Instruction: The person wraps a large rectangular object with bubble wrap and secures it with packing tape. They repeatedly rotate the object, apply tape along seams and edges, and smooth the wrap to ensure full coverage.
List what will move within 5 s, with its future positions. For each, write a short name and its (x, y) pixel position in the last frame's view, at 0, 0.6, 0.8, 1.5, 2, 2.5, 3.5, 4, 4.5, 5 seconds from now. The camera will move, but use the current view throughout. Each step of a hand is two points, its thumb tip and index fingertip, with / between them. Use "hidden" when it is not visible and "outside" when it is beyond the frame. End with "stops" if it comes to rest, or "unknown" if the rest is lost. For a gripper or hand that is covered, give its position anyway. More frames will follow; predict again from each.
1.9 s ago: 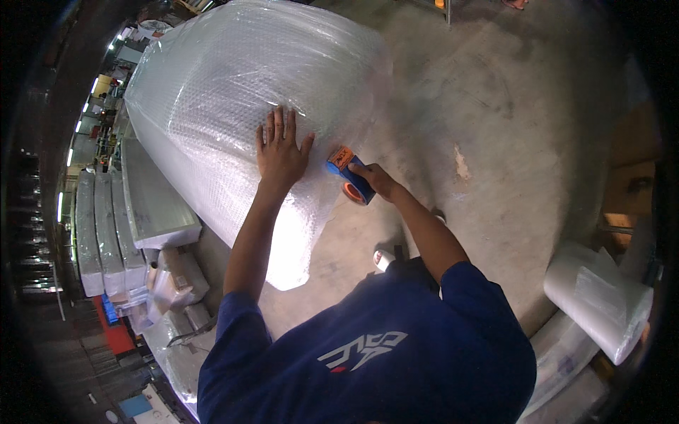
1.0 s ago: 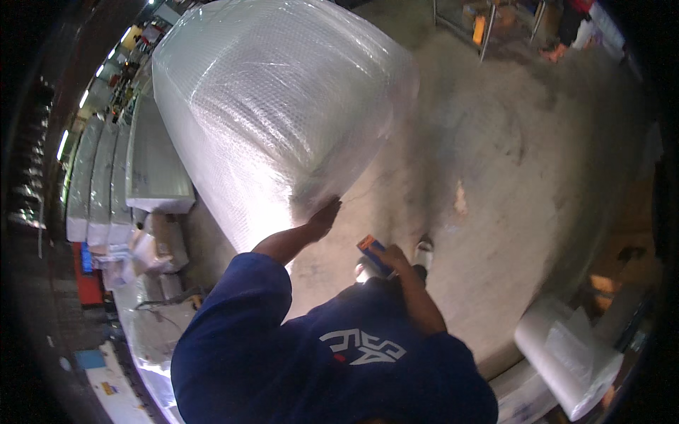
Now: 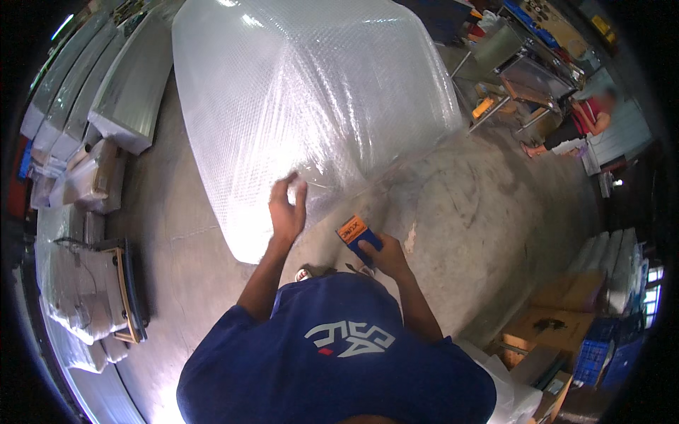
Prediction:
blue and orange tape dispenser: (360, 240) (336, 241) (333, 243) (365, 184) (354, 126) (366, 120) (428, 98) (447, 69) (486, 128) (471, 101)
left hand: (309, 188)/(295, 171) (317, 217)/(320, 218) (314, 218)/(316, 219) (245, 162)/(249, 164) (274, 152)/(246, 151) (349, 145)/(308, 128) (384, 152)/(364, 114) (385, 153)/(365, 113) (406, 143)/(387, 108) (449, 98)/(438, 94)
right hand: (359, 243)/(366, 241) (335, 252)/(347, 239) (331, 254)/(344, 241) (367, 198)/(374, 173) (356, 133)/(374, 115) (373, 126)/(391, 112) (424, 103)/(439, 89) (434, 101)/(427, 87) (485, 129)/(498, 131) (482, 109)/(471, 92)

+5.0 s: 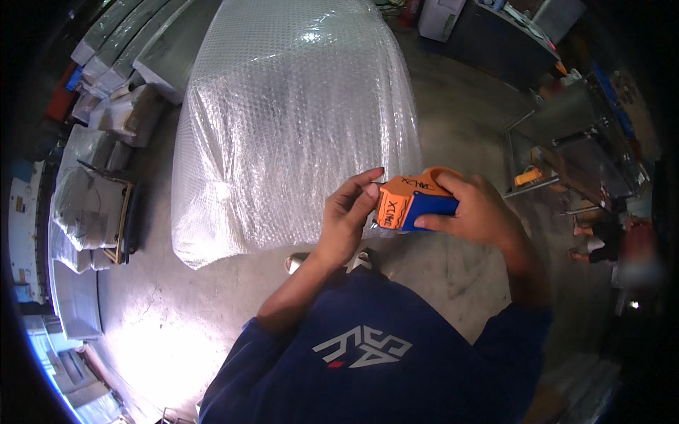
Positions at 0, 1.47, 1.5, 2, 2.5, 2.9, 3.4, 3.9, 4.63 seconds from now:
blue and orange tape dispenser: (414, 204) (429, 158) (426, 156) (414, 164) (443, 155) (405, 254) (387, 319) (396, 300) (319, 311)
left hand: (372, 192)/(376, 173) (383, 179)/(412, 126) (383, 178)/(410, 126) (387, 173)/(391, 147) (405, 190)/(384, 162) (404, 189)/(382, 173) (416, 187)/(385, 166) (302, 239)/(318, 201) (251, 245)/(251, 219)
right hand: (419, 226)/(431, 187) (438, 166)/(442, 157) (435, 164)/(438, 156) (414, 165)/(420, 168) (421, 169)/(423, 160) (403, 249)/(413, 249) (390, 308)/(391, 324) (400, 294)/(393, 307) (321, 307)/(316, 311)

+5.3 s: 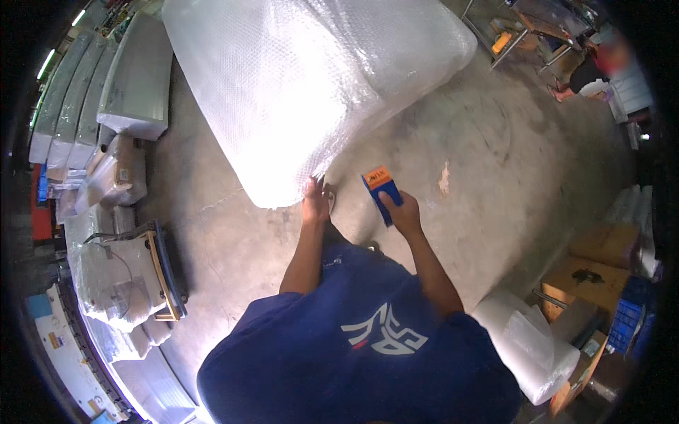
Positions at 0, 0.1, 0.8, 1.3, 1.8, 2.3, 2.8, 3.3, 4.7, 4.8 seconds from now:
blue and orange tape dispenser: (383, 192) (377, 188) (336, 167) (336, 159) (354, 191) (362, 214) (354, 190) (346, 192) (319, 174) (321, 182)
left hand: (303, 179)/(309, 172) (308, 178)/(312, 171) (307, 172)/(315, 178) (337, 200)/(331, 203) (332, 152)/(335, 143) (276, 202)/(277, 208) (273, 199)/(287, 186) (273, 193)/(289, 180) (286, 185)/(299, 168) (290, 184)/(301, 167)
right hand: (381, 199)/(389, 205) (373, 191)/(383, 196) (333, 171)/(347, 167) (334, 163)/(343, 157) (363, 178)/(352, 197) (363, 210)/(360, 223) (361, 184)/(350, 200) (349, 190)/(341, 201) (318, 178)/(329, 182) (321, 175)/(330, 187)

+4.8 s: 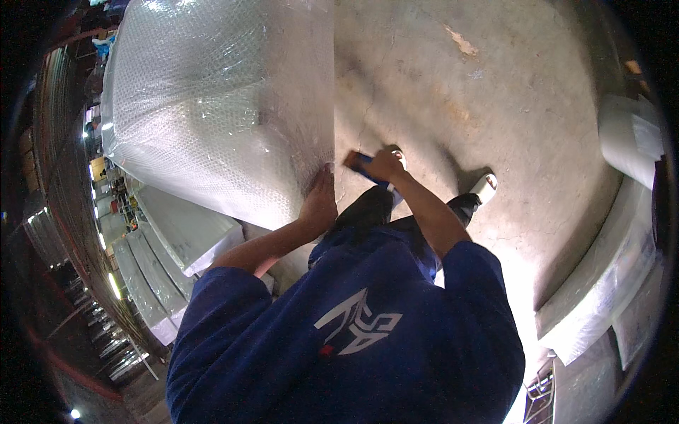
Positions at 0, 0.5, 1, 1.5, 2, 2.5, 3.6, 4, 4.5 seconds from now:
blue and orange tape dispenser: (364, 166) (460, 185) (362, 211) (327, 220) (338, 213) (351, 196) (345, 190) (380, 167) (330, 107)
left hand: (332, 203)/(327, 180) (346, 188)/(343, 161) (323, 262)/(318, 255) (327, 244)/(308, 213) (330, 241)/(305, 209) (337, 237)/(330, 208) (328, 221)/(325, 200) (339, 210)/(323, 201) (262, 69)/(251, 32)
right hand: (356, 164)/(377, 161) (459, 171)/(469, 186) (362, 219)/(377, 205) (332, 234)/(345, 213) (340, 223)/(352, 205) (349, 208)/(357, 190) (347, 191)/(359, 189) (380, 151)/(375, 162) (334, 83)/(325, 103)

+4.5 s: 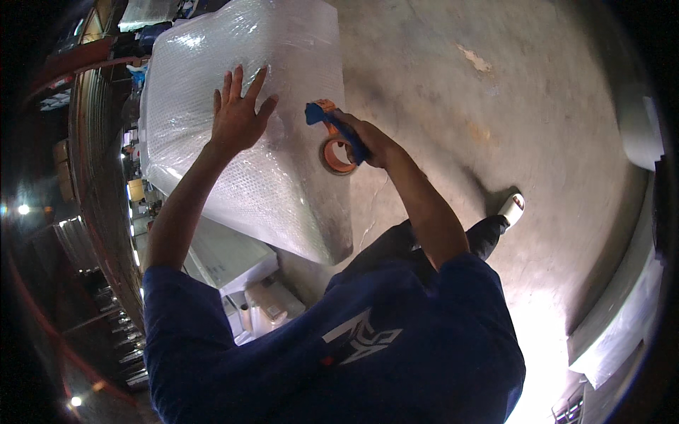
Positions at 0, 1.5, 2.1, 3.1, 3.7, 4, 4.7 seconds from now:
blue and orange tape dispenser: (338, 135) (372, 264) (463, 225) (495, 168) (534, 128) (492, 73) (367, 52)
left hand: (273, 103)/(260, 70) (331, 180)/(344, 159) (348, 257)/(346, 254) (332, 170)/(294, 160) (288, 206)/(269, 217) (278, 207)/(271, 221) (347, 81)/(334, 99)
right hand: (339, 112)/(334, 132) (360, 259)/(378, 269) (455, 216)/(474, 228) (492, 154)/(492, 177) (528, 111)/(530, 134) (479, 57)/(494, 81) (380, 45)/(361, 42)

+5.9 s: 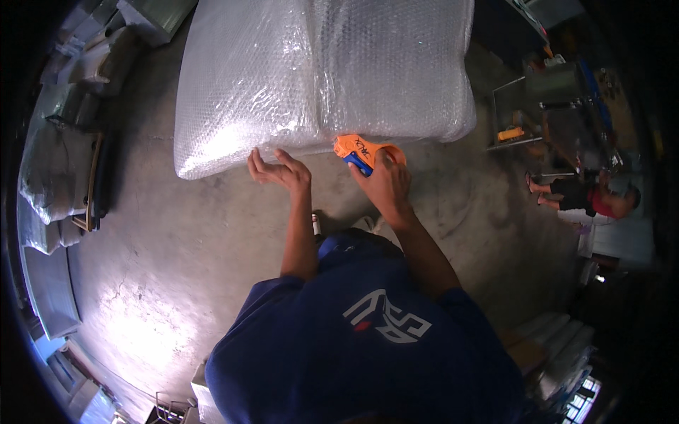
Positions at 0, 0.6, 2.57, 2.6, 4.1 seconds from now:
blue and orange tape dispenser: (364, 154) (410, 153) (465, 118) (466, 120) (483, 70)
left hand: (281, 146)/(252, 149) (316, 148)/(260, 123) (444, 131)/(439, 128) (448, 131)/(443, 131) (376, 103)/(371, 99)
right hand: (354, 165)/(377, 155) (397, 159)/(419, 153) (467, 114)/(464, 126) (468, 114)/(465, 125) (481, 67)/(486, 76)

